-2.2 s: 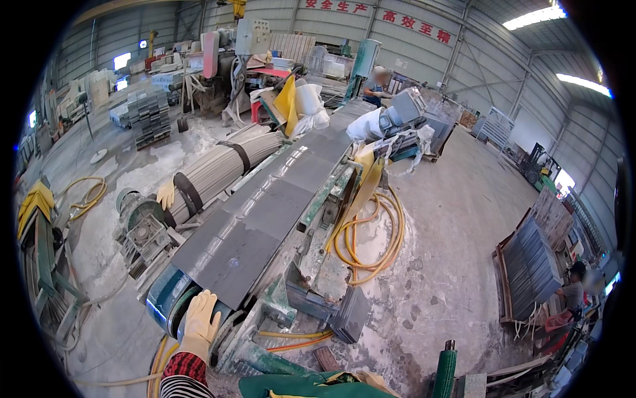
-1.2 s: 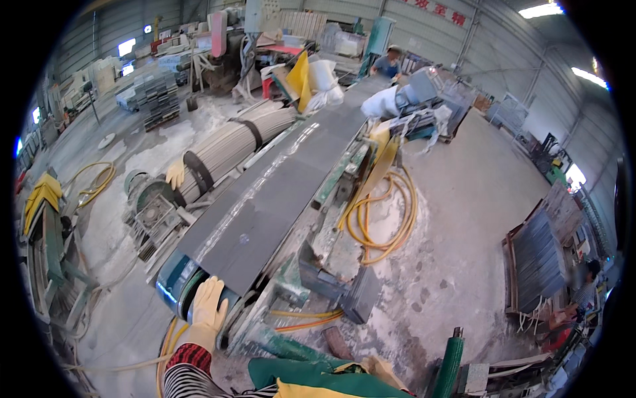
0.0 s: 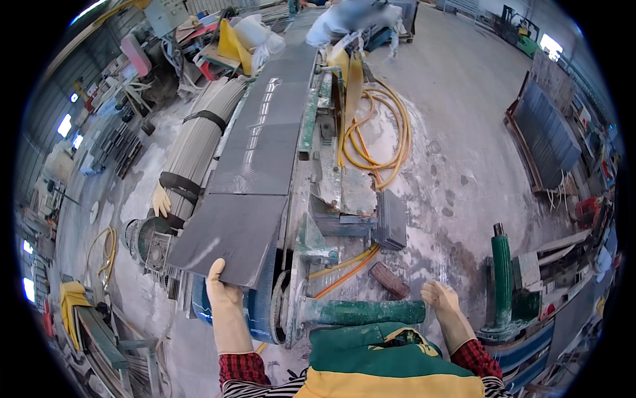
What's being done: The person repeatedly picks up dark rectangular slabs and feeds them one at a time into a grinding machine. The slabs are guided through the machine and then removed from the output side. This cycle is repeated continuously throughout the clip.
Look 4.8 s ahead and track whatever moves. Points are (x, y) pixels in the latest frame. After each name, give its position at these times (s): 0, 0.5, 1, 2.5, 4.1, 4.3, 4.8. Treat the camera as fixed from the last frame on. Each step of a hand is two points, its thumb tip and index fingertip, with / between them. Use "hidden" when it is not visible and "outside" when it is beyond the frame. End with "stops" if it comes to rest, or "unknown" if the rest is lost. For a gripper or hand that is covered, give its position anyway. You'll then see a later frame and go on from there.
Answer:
dark gray rectangular stone slab: (231, 237) (314, 244) (543, 338) (561, 362) (566, 347) stops
left hand: (224, 262)/(224, 251) (264, 289)/(267, 258) (487, 312)/(484, 305) (512, 319)/(503, 317) (269, 240)/(259, 225) (278, 239)/(268, 225) (278, 242)/(266, 228)
right hand: (436, 280)/(430, 281) (424, 286)/(409, 281) (498, 360)/(498, 350) (525, 358)/(525, 357) (440, 277)/(429, 277) (441, 274)/(430, 276) (428, 273)/(421, 277)

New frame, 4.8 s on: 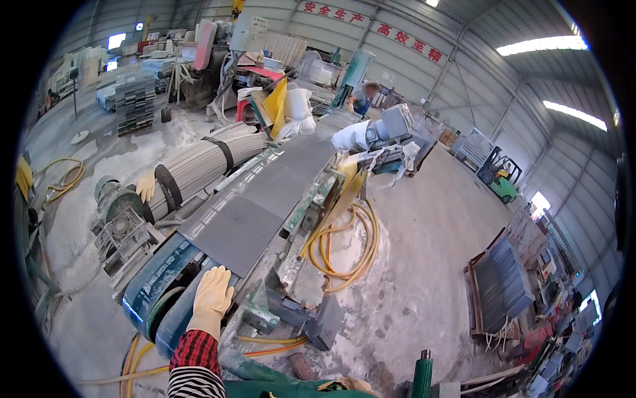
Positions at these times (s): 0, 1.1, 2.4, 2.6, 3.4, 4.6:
left hand: (231, 288)/(227, 272) (237, 293)/(233, 275) (220, 297)/(217, 281) (218, 299)/(214, 283) (210, 280)/(209, 263) (213, 285)/(212, 271)
right hand: (347, 373)/(340, 375) (350, 370)/(344, 371) (330, 374)/(324, 375) (329, 375)/(323, 375) (332, 375)/(327, 376) (331, 376)/(330, 379)

